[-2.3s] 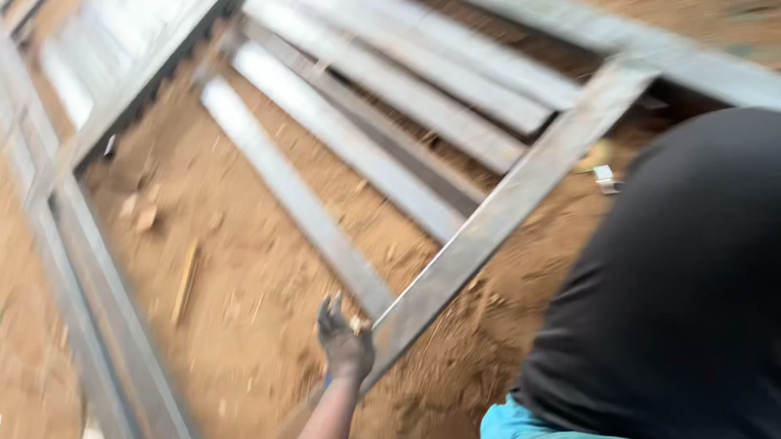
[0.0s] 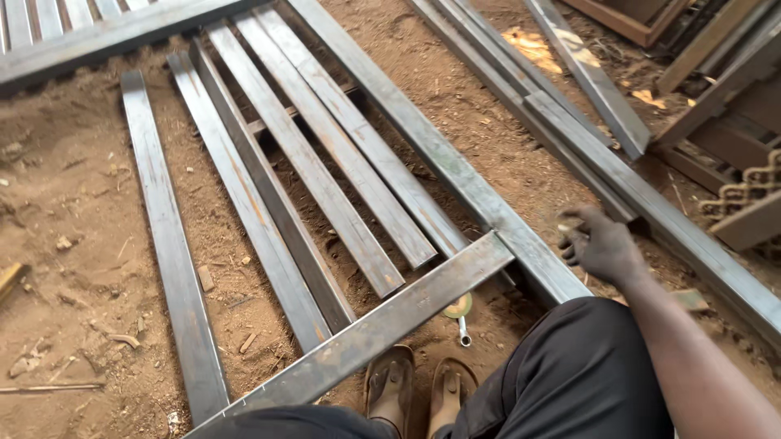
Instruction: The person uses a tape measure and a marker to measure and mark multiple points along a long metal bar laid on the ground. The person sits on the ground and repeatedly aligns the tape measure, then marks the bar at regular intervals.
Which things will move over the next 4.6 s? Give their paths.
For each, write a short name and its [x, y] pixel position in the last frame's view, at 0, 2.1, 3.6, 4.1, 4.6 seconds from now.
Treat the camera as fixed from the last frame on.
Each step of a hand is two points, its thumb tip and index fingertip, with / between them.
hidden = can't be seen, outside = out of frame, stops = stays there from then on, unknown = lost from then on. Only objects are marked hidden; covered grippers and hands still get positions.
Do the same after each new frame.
tape measure with white blade: hidden [353, 324] [312, 348] [331, 326] [346, 319]
right hand: [566, 234]/[553, 222] [435, 258]/[433, 262] unknown

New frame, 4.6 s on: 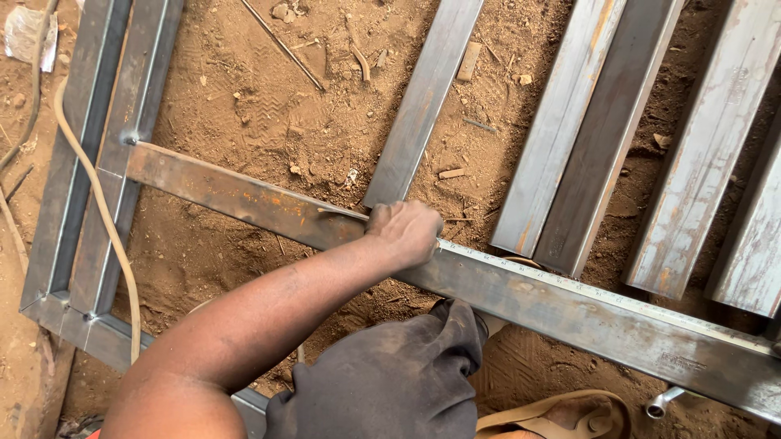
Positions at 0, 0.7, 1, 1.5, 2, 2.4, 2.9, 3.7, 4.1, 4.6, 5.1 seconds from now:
tape measure with white blade: [574, 285] [576, 288] [588, 292] [620, 301] [619, 300] [621, 300] [621, 300] [616, 300] [606, 297] [616, 299] [596, 295]
small white marker: hidden hidden hidden hidden [602, 353] [607, 353] [663, 333] [649, 325] [648, 328] [765, 333] [760, 334]
right hand: [709, 409]/[717, 386] [694, 413]/[702, 390] [679, 412]/[689, 390] [624, 383]/[627, 360] [606, 360]/[614, 363] [613, 359]/[620, 362] [666, 342]/[672, 345] [651, 332]/[659, 335] [644, 338]/[654, 337] [766, 342]/[777, 343] [767, 345]/[779, 345]

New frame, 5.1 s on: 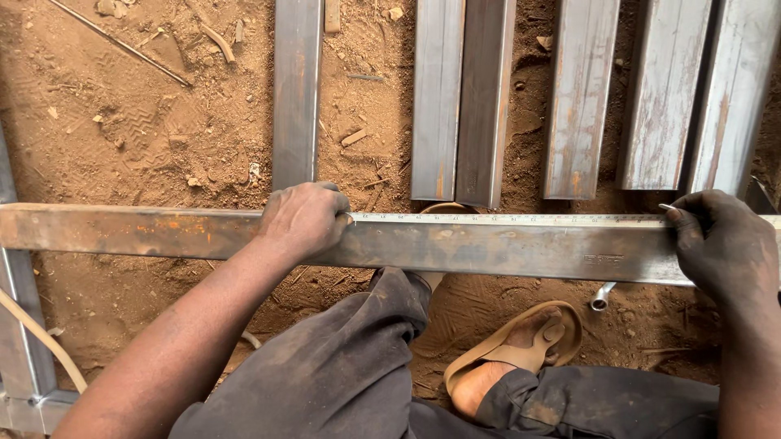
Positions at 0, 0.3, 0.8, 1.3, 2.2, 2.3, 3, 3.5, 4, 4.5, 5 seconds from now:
tape measure with white blade: [512, 219] [487, 218] [420, 208] [413, 217] [473, 196] [518, 194] [581, 220] [582, 226] stops
small white marker: [668, 209] [610, 219] [635, 199] [597, 219] [634, 214] [674, 211] [666, 205] [570, 249] [547, 254] [570, 236] [568, 236]
left hand: [344, 216]/[340, 217] [341, 218]/[338, 212] [292, 209]/[290, 203] [274, 219]/[270, 210] [327, 214]/[322, 208] [345, 221]/[343, 216] [418, 224]/[400, 210] [429, 224]/[411, 216] stops
right hand: [674, 217]/[685, 213] [617, 220]/[620, 209] [632, 211]/[627, 212] [596, 222]/[589, 233] [632, 217]/[637, 206] [676, 211]/[684, 200] [667, 207]/[669, 198] [607, 266]/[596, 224] [554, 263]/[554, 264] [570, 242]/[570, 244] [566, 241]/[571, 244]

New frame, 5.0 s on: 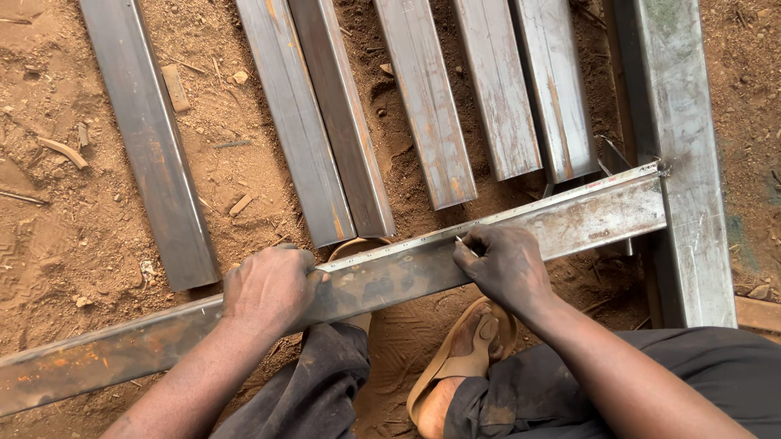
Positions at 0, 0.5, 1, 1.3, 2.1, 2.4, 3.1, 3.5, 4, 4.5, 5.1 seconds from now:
tape measure with white blade: [470, 226] [409, 218] [323, 269] [319, 270] [349, 256] [322, 267] [317, 275] [315, 271] [339, 261] [351, 227] [475, 223]
small white marker: [460, 241] [598, 156] [482, 217] [485, 221] [516, 200] [493, 216] [484, 222] [481, 225] [501, 213] [536, 226] [515, 189]
left hand: [323, 277]/[308, 274] [256, 282]/[239, 277] [189, 315]/[180, 305] [186, 316]/[182, 302] [195, 316]/[178, 312] [198, 314]/[181, 311] [191, 321]/[181, 308] [191, 320]/[182, 307] [192, 312]/[180, 306] [226, 298]/[220, 300] [349, 269]/[329, 261]
right hand: [459, 248]/[466, 247] [585, 169]/[593, 170] [476, 224]/[474, 233] [486, 230]/[479, 231] [512, 203]/[516, 202] [495, 227]/[493, 228] [479, 229]/[482, 237] [475, 234]/[473, 237] [496, 220]/[497, 225] [520, 200]/[513, 201] [516, 194]/[518, 192]

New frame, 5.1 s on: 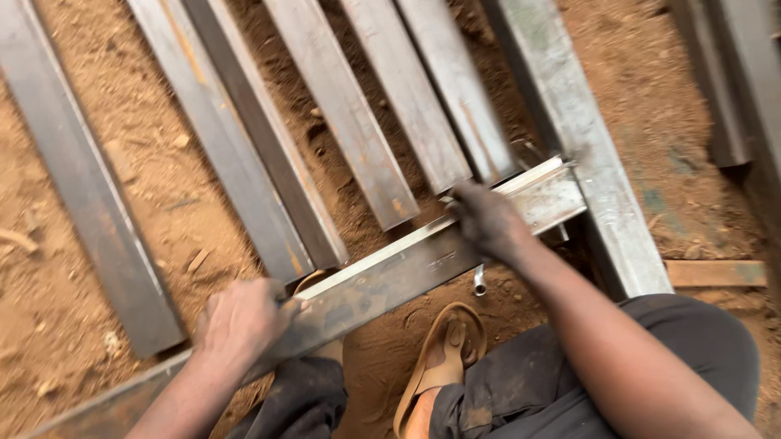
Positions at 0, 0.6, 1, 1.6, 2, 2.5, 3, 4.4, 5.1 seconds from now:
tape measure with white blade: [415, 238] [421, 237] [428, 231] [428, 230] [426, 230] [427, 230] [425, 228] [456, 218] [457, 217]
small white marker: [447, 200] [455, 201] [408, 256] [409, 255] [408, 253] [412, 258] [439, 205] hidden [474, 194]
left hand: [303, 304]/[284, 300] [298, 302]/[283, 313] [294, 304]/[285, 313] [298, 304]/[286, 314] [304, 304]/[288, 311] [312, 305]/[288, 311] [311, 304]/[288, 308] [331, 294]/[302, 298] [312, 303]/[284, 308]
right hand: [447, 204]/[450, 203] [458, 207]/[462, 201] [419, 267]/[415, 254] [414, 261]/[417, 256] [414, 259]/[416, 254] [419, 264]/[422, 262] [443, 214]/[445, 209] [491, 212]/[484, 195] [479, 210]/[479, 201]

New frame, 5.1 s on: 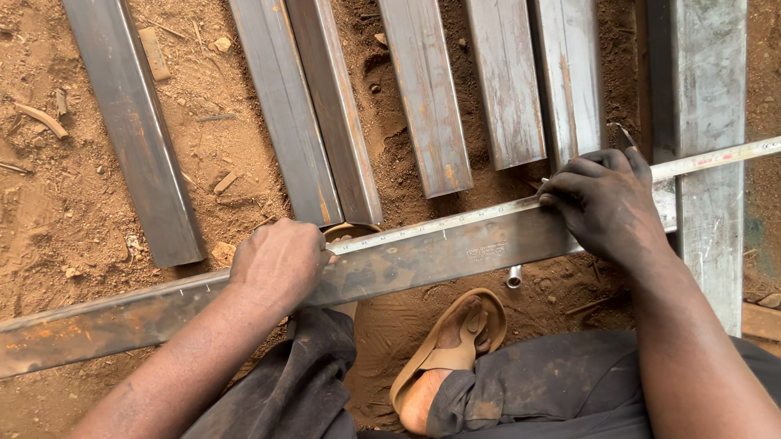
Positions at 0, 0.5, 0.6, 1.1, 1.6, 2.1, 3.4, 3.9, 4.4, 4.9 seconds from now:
small white marker: [544, 182] [544, 180] [544, 180] [573, 209] [489, 229] [485, 230] [482, 228] [429, 247] [423, 239] [422, 239]
left hand: [335, 262]/[305, 259] [333, 263]/[309, 262] [333, 264]/[311, 264] [330, 264]/[310, 264] [330, 263]/[310, 263] [332, 263]/[313, 261] [312, 258]/[307, 262] [325, 259]/[312, 258] [318, 257]/[312, 257] [311, 253]/[315, 253]
right hand: [544, 202]/[547, 190] [541, 200]/[546, 190] [542, 201]/[548, 190] [541, 183]/[532, 166] [486, 234]/[488, 227] [482, 233]/[490, 229] [485, 228]/[491, 228] [435, 255]/[438, 250] [428, 249]/[433, 243] [424, 251]/[429, 248]

